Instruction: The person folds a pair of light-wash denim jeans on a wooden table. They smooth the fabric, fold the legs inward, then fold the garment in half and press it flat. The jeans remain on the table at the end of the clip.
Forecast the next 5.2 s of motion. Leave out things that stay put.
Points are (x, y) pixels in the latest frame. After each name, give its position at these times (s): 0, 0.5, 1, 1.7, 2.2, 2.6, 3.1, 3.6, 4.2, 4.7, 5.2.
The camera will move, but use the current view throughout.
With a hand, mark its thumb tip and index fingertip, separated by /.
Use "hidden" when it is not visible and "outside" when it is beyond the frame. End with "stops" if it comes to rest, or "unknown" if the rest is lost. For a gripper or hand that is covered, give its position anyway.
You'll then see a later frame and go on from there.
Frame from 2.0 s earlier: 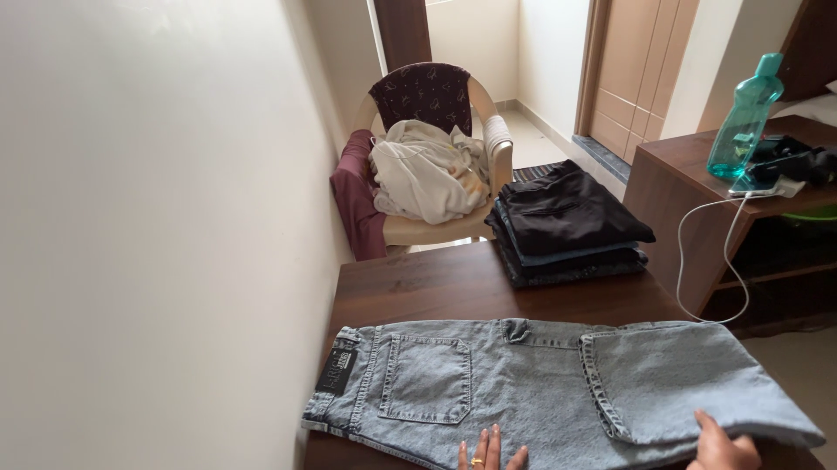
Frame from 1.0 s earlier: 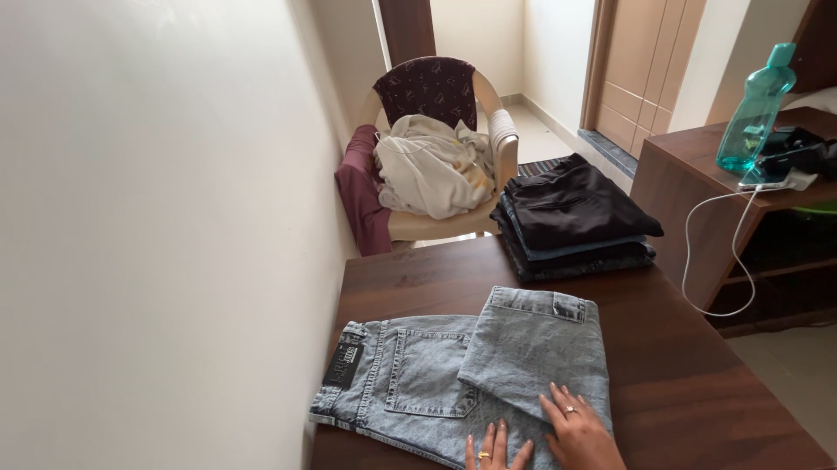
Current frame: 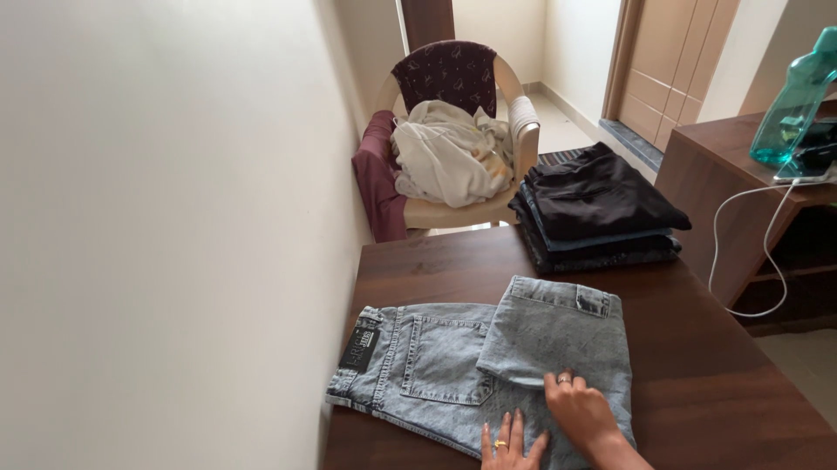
light-wash denim jeans: (490, 368) (491, 374) (490, 372) (493, 374) (496, 378) (520, 372) (573, 381) (573, 383) (579, 381) stops
left hand: (540, 442)/(544, 427) (549, 459)/(542, 430) (554, 464)/(531, 422) (551, 466)/(532, 440) (536, 448)/(536, 436) (537, 444)/(537, 430) (538, 446)/(538, 433) (539, 445)/(538, 433) (539, 446)/(541, 429) outside/(542, 425) outside/(541, 425)
right hand: (561, 387)/(556, 374) (568, 424)/(567, 403) (611, 409)/(640, 391) (563, 435)/(567, 393) (555, 417)/(541, 387) (653, 355)/(665, 353) (739, 420)/(766, 440) (687, 423)/(676, 383) (720, 402)/(703, 389) (774, 403)/(771, 397) (730, 397)/(728, 396)

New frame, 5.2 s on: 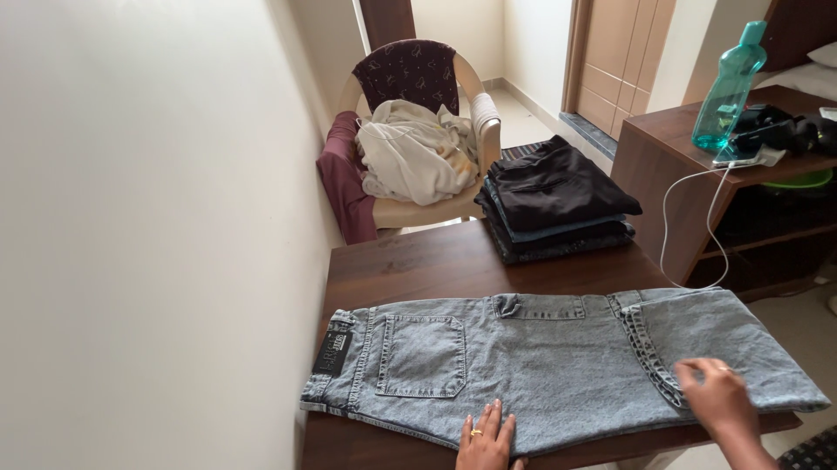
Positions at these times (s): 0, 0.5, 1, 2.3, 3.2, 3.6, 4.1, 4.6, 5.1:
right hand: (678, 371)/(678, 370) (690, 386)/(665, 366) (726, 367)/(714, 330) (726, 355)/(739, 345) (665, 377)/(647, 349) (667, 383)/(646, 351) (661, 366)/(652, 346) (669, 379)/(652, 346) (673, 366)/(661, 344)

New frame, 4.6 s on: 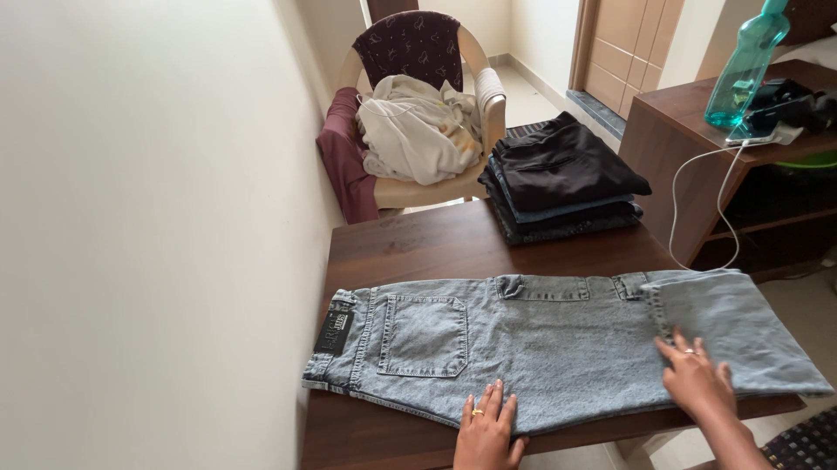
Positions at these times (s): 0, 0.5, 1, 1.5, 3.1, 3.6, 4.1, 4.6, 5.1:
right hand: (672, 370)/(656, 335) (677, 357)/(665, 334) (778, 388)/(767, 395) (775, 350)/(781, 360) (771, 373)/(804, 369) unknown

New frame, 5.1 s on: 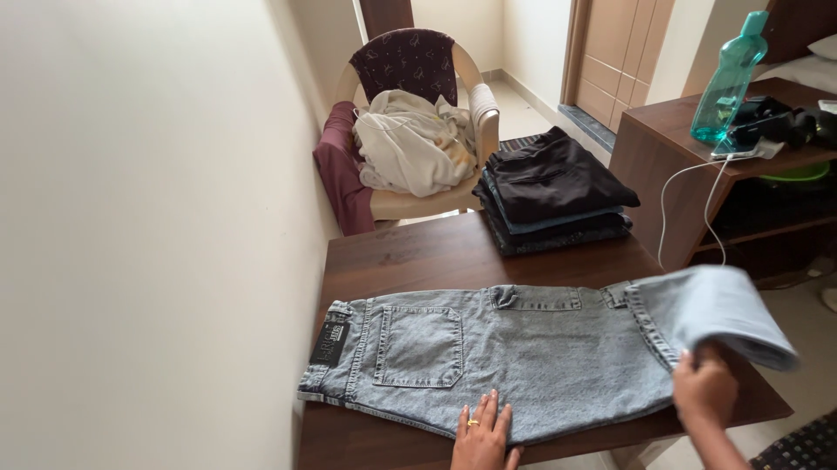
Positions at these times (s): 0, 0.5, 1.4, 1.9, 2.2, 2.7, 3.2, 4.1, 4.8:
light-wash denim jeans: (539, 356) (489, 360) (476, 363) (478, 358) (470, 359) (462, 346) (462, 351) (462, 353) (461, 360)
left hand: (520, 454)/(506, 405) (522, 452)/(506, 406) (505, 377)/(487, 370) (508, 380)/(499, 338) (538, 357)/(524, 317) (516, 325)/(502, 295) (518, 314)/(515, 304) (496, 318)/(473, 326) (457, 379)/(446, 351)
right hand: (685, 361)/(693, 366) (606, 399)/(574, 368) (619, 379)/(641, 373) (587, 345)/(604, 319) (543, 336)/(545, 303) (536, 300)/(544, 282) (531, 293)/(524, 293) (556, 335)/(585, 308) (564, 368)/(594, 340)

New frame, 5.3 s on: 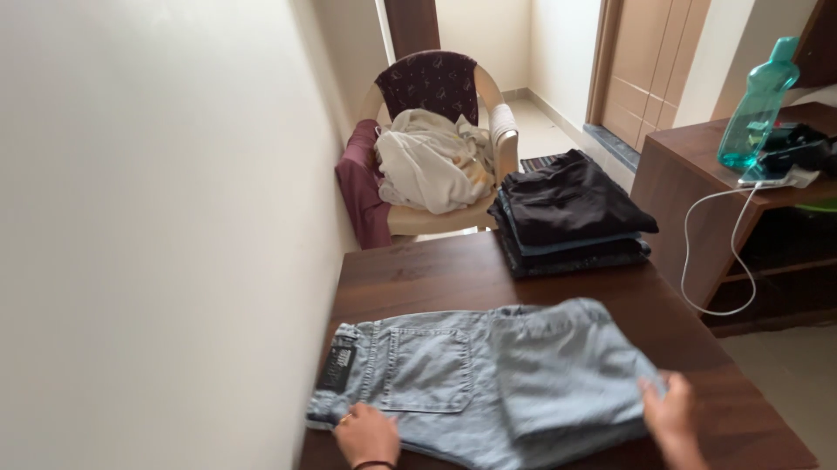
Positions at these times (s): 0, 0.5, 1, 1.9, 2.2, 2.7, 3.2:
light-wash denim jeans: (487, 383) (502, 372) (503, 370) (500, 365) stops
left hand: (395, 419)/(364, 407) (448, 425)/(409, 391) (464, 461)/(419, 394) (429, 405)/(424, 393) (431, 412)/(427, 393) (477, 443)/(417, 388) (475, 444)/(416, 388)
right hand: (640, 379)/(657, 378) (543, 425)/(559, 385) (539, 387)/(547, 367) (480, 328)/(505, 289) (485, 356)/(507, 316) (504, 405)/(503, 366) (529, 410)/(528, 389)

